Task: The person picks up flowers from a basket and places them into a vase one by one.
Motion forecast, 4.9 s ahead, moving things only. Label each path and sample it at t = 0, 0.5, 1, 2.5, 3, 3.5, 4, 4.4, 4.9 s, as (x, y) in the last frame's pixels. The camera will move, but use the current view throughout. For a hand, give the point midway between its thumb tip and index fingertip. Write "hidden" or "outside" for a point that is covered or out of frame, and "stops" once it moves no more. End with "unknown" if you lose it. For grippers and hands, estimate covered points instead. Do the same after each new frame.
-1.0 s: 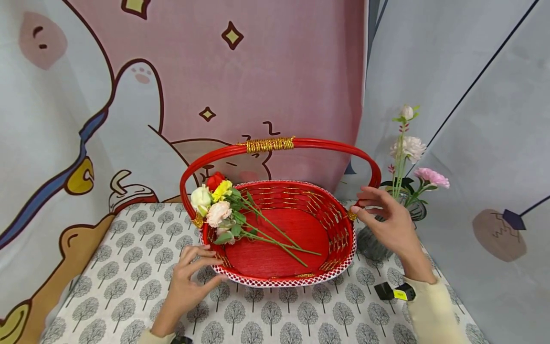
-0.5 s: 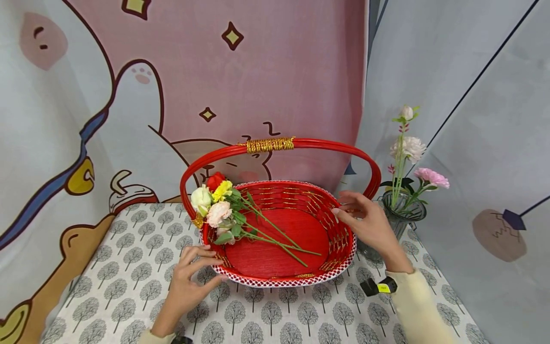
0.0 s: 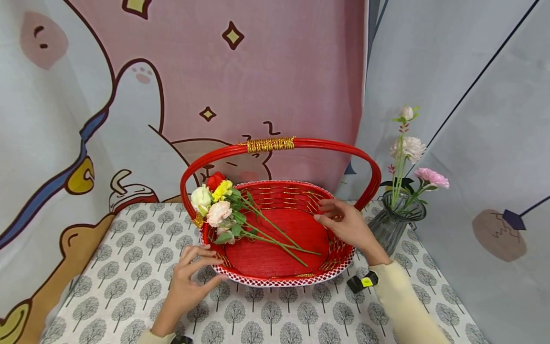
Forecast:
red rose: (216, 182) (216, 182) (216, 182) (216, 182) (216, 180) (221, 175) (227, 170) (234, 163) (235, 157)
right hand: (323, 211) (306, 214) (291, 215) (270, 219) (272, 216) (275, 213) (279, 211) (283, 210) (286, 207)

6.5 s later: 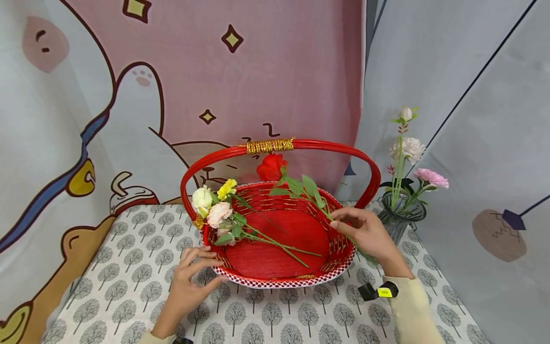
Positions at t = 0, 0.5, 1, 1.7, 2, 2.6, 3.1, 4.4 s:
red rose: (273, 169) (294, 176) (325, 167) (369, 126) (388, 105) (427, 59) (432, 55) (378, 120)
right hand: (337, 222) (359, 227) (378, 227) (399, 210) (408, 198) (424, 167) (418, 157) (397, 190)

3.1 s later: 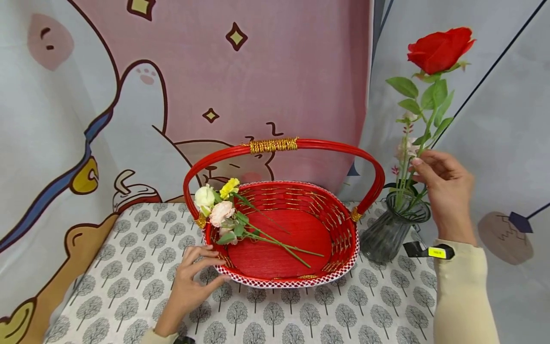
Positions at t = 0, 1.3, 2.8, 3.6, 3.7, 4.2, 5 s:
red rose: (439, 54) (383, 119) (384, 140) stops
right hand: (423, 157) (402, 191) (406, 197) (375, 214) (369, 215) (341, 214) (302, 211)

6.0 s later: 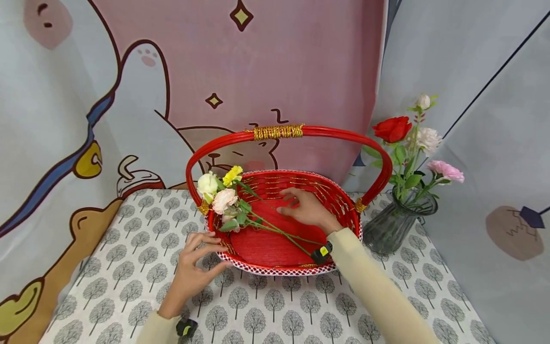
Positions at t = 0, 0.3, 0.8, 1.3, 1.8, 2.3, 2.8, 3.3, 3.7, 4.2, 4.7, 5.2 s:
yellow carnation: (233, 176) (233, 176) (233, 176) (233, 176) (233, 176) (235, 176) (238, 172) (239, 172) (242, 175) (248, 179) (260, 181) (287, 175)
right hand: (284, 202) (280, 203) (273, 203) (272, 205) (271, 207) (273, 207) (277, 206) (280, 204) (286, 207) (295, 210) (309, 214) (332, 213)

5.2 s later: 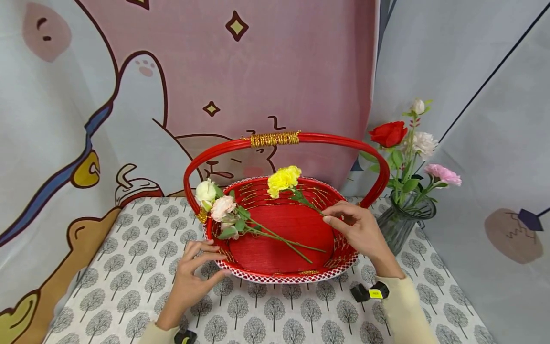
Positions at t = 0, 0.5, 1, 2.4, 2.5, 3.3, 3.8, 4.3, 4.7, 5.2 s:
yellow carnation: (284, 181) (323, 169) (377, 143) (503, 106) (494, 107) (443, 129) (428, 142) (419, 174) (421, 182) (421, 185)
right hand: (330, 218) (361, 214) (388, 203) (452, 169) (446, 169) (432, 182) (427, 191) (425, 195) (428, 196) (428, 191)

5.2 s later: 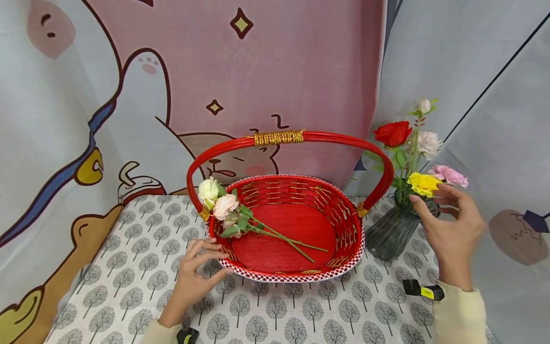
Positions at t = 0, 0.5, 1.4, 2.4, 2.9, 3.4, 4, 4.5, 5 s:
right hand: (433, 191) (404, 196) (358, 198) (320, 202) (303, 207) (290, 212) (277, 217) (269, 222) (270, 226)

